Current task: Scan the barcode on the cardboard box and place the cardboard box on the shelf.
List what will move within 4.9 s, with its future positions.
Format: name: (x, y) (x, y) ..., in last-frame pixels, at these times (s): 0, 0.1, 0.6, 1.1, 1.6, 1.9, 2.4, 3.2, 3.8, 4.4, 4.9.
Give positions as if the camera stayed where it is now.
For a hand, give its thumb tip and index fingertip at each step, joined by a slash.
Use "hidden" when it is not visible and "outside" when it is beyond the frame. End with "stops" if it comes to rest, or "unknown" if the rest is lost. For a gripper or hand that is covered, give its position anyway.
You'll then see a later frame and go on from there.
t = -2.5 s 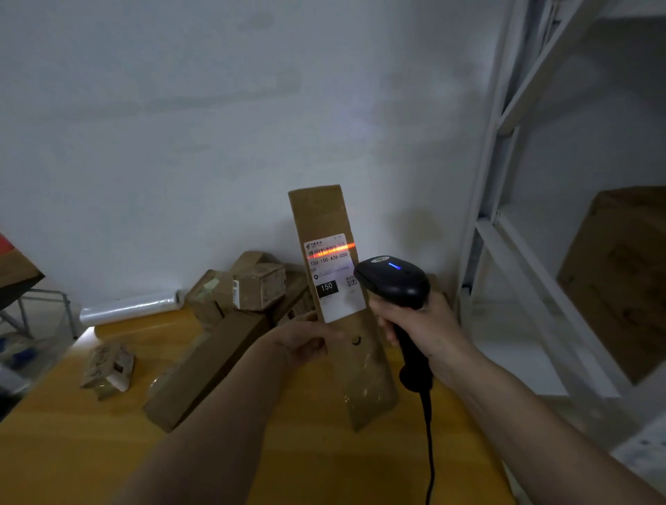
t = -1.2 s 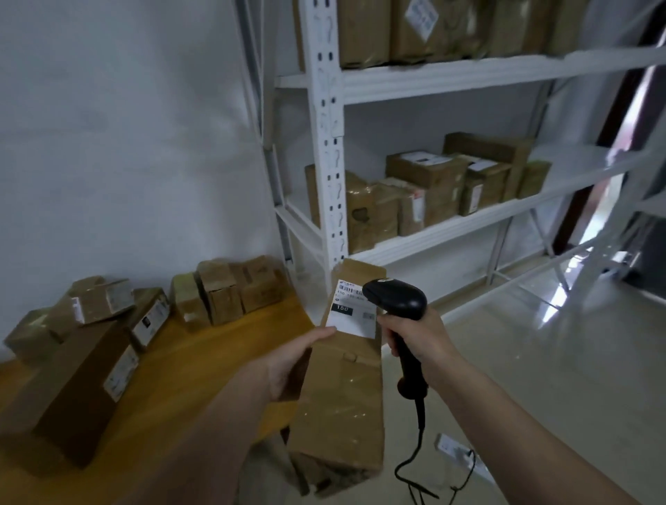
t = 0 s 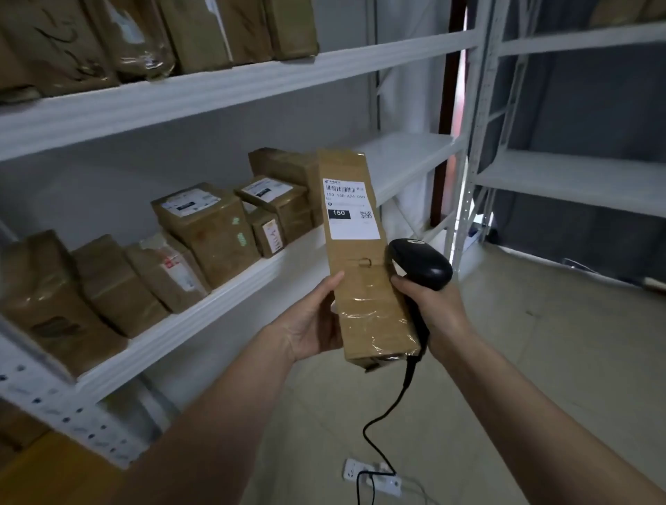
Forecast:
black handheld barcode scanner: (419, 276) (424, 264) (433, 232) (429, 188) (410, 171) (393, 174) (394, 172) (269, 265) (72, 482) outside outside
long triangular cardboard box: (361, 258) (369, 242) (377, 199) (382, 162) (377, 150) (377, 141) (372, 142) (354, 167) hidden hidden hidden
left hand: (356, 279)/(369, 292) (365, 271)/(373, 279) (374, 220)/(382, 237) (384, 173)/(387, 193) (376, 160)/(371, 189) (384, 169)/(384, 182) (375, 167)/(368, 185) (248, 295)/(251, 294) outside outside outside
right hand: (391, 280)/(396, 275) (397, 265)/(401, 261) (409, 229)/(413, 229) (411, 185)/(415, 185) (396, 172)/(399, 173) (381, 176)/(384, 176) (381, 175)/(385, 173) (258, 284)/(259, 285) outside outside outside

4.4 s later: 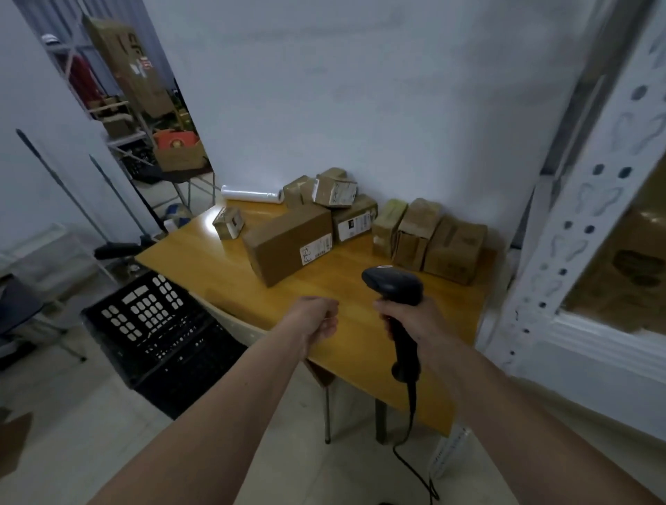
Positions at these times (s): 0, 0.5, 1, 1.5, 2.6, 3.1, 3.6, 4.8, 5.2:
black handheld barcode scanner: (398, 300) (356, 237) (319, 215) (312, 223) (355, 211) (366, 183) (371, 184) (374, 208) (371, 209)
large cardboard box marked 4-2-3: (289, 244) (289, 244) (301, 241) (301, 253) (347, 248) (351, 227) (354, 224) (333, 202) (334, 207)
left hand: (339, 310)/(338, 307) (319, 247)/(319, 246) (290, 233)/(283, 218) (282, 249)/(273, 223) (300, 244)/(310, 237) (308, 238)/(317, 222) (313, 236)/(323, 222) (286, 190)/(300, 186) (289, 195)/(299, 188)
right hand: (370, 307)/(376, 307) (334, 242)/(339, 245) (300, 215)/(305, 218) (296, 222)/(301, 226) (340, 205)/(345, 208) (350, 183)/(351, 189) (353, 183)/(355, 192) (368, 227)/(370, 223) (362, 226)/(366, 219)

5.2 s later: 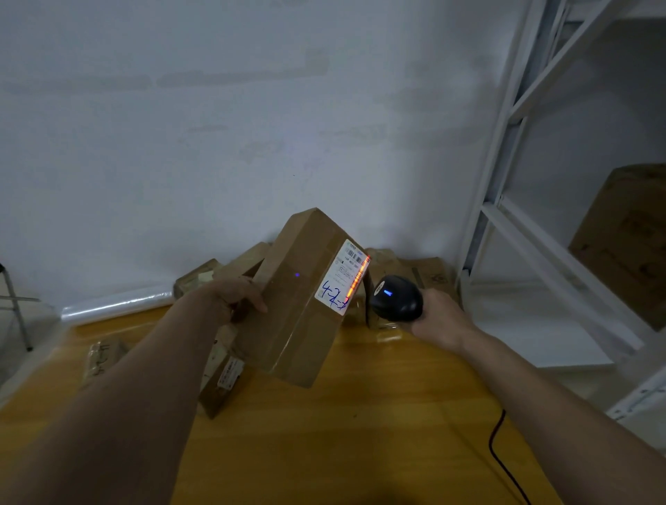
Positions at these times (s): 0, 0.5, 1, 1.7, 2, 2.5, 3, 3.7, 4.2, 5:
black handheld barcode scanner: (399, 300) (434, 346) outside hidden hidden hidden hidden hidden hidden hidden
large cardboard box marked 4-2-3: (303, 297) (339, 402) outside hidden hidden hidden hidden hidden hidden hidden
left hand: (265, 316)/(272, 299) (340, 359)/(324, 340) outside/(529, 449) unknown
right hand: (397, 325)/(399, 315) (406, 357)/(412, 354) outside unknown

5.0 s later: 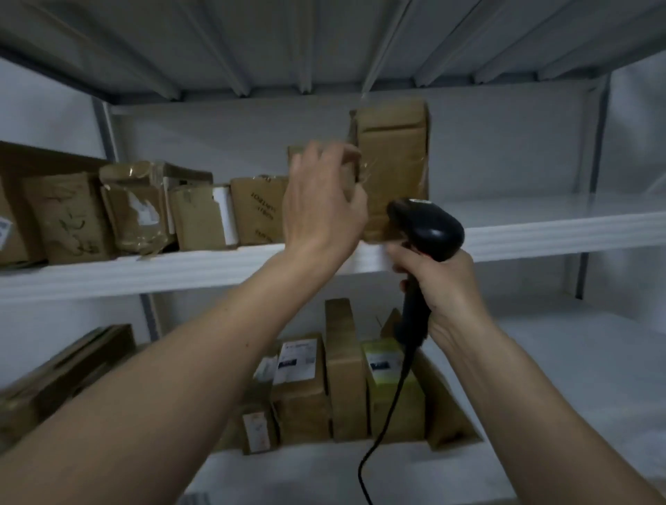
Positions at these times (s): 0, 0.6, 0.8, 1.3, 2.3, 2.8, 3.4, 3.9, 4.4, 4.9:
black handheld barcode scanner: (424, 245) (121, 442) outside outside outside outside outside outside outside outside
left hand: (358, 184)/(360, 152) (70, 457)/(74, 452) outside outside outside outside outside outside outside outside
right hand: (386, 247)/(398, 241) (77, 475)/(88, 466) outside outside outside outside outside outside outside outside

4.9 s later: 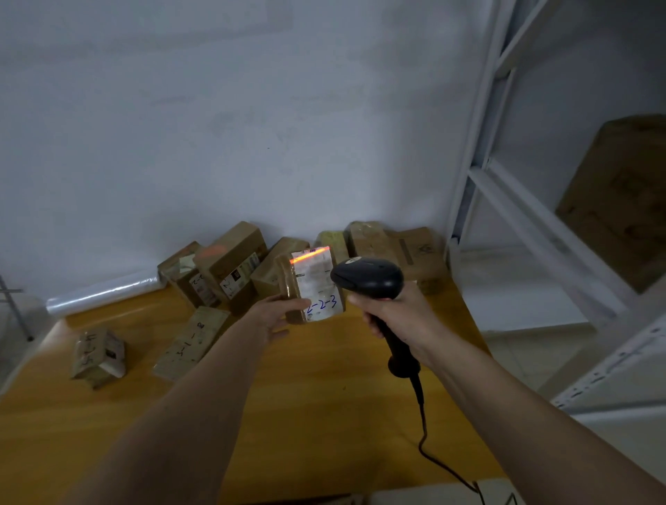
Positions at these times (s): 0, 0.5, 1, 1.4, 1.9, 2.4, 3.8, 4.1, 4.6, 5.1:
black handheld barcode scanner: (375, 292) (419, 332) (490, 412) outside outside hidden outside outside outside outside
small cardboard box with white label: (311, 285) (328, 301) (375, 346) (547, 488) outside outside outside outside outside outside
left hand: (314, 306)/(293, 301) (321, 307)/(300, 295) (366, 348)/(349, 337) outside/(505, 478) outside outside outside outside outside outside
right hand: (348, 301)/(355, 307) (403, 353)/(399, 331) (462, 432)/(461, 413) outside outside outside outside outside outside outside

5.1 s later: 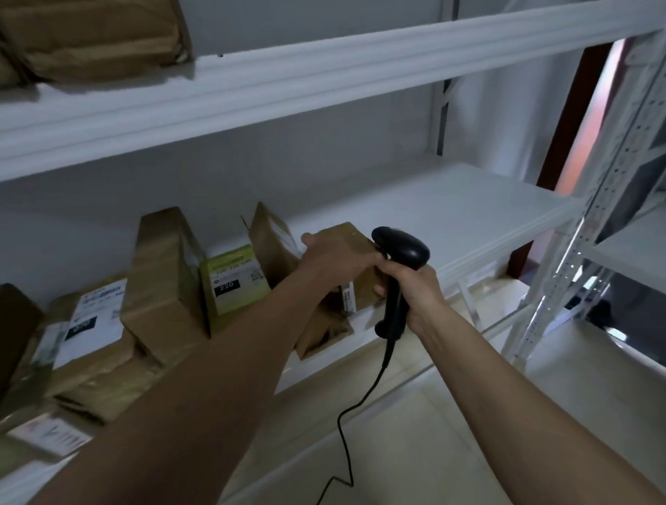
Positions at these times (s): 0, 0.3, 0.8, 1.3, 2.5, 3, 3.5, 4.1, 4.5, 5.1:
black handheld barcode scanner: (399, 261) (403, 244) (258, 288) outside outside outside outside outside outside outside
small cardboard box with white label: (354, 266) (353, 267) (329, 283) hidden hidden hidden hidden hidden hidden hidden
left hand: (382, 248)/(365, 265) (363, 263)/(335, 247) (217, 290)/(231, 282) outside unknown
right hand: (374, 261)/(380, 258) (378, 248)/(383, 244) (226, 305)/(232, 289) outside outside outside outside outside outside outside

